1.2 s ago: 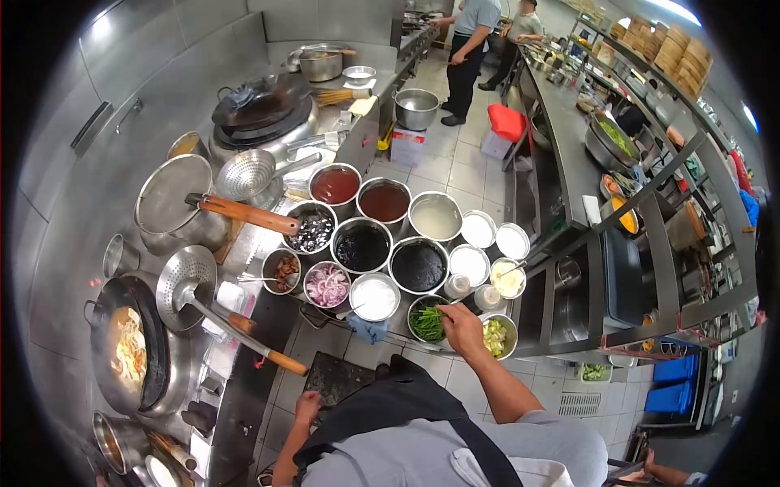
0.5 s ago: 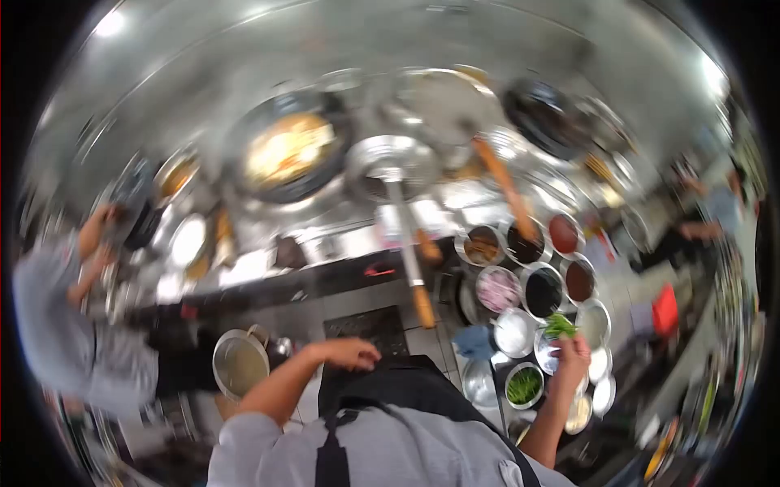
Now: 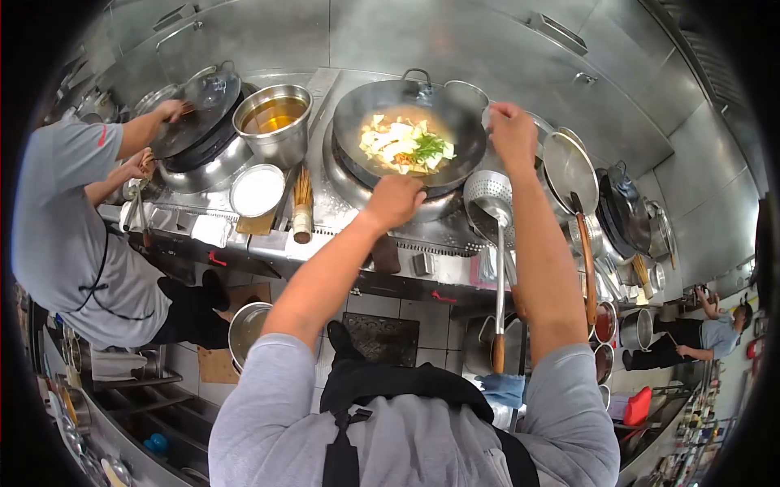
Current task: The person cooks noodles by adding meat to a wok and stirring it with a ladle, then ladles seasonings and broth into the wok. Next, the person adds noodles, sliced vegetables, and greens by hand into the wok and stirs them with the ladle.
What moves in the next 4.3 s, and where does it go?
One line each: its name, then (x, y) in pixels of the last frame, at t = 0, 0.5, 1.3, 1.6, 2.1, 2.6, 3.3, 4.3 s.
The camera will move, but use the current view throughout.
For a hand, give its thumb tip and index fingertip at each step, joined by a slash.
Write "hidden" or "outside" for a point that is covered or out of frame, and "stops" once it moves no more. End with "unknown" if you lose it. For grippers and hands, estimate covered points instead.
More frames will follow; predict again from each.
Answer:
long steel ladle with wooden handle: (501, 274) (501, 263) (360, 118) (311, 137) (334, 118) (487, 148) (508, 262) (464, 279)
left hand: (424, 197)/(422, 187) (414, 187)/(406, 185) (416, 195)/(417, 188) (421, 197)/(418, 187) (420, 189)/(412, 188) (419, 190)/(411, 188) (423, 192)/(416, 191) (347, 372)/(341, 373)
right hand: (496, 114)/(497, 109) (487, 315)/(503, 295) (379, 160)/(378, 145) (324, 165)/(324, 155) (343, 145)/(338, 140) (480, 202)/(488, 181) (492, 322)/(515, 298) (455, 294)/(455, 299)

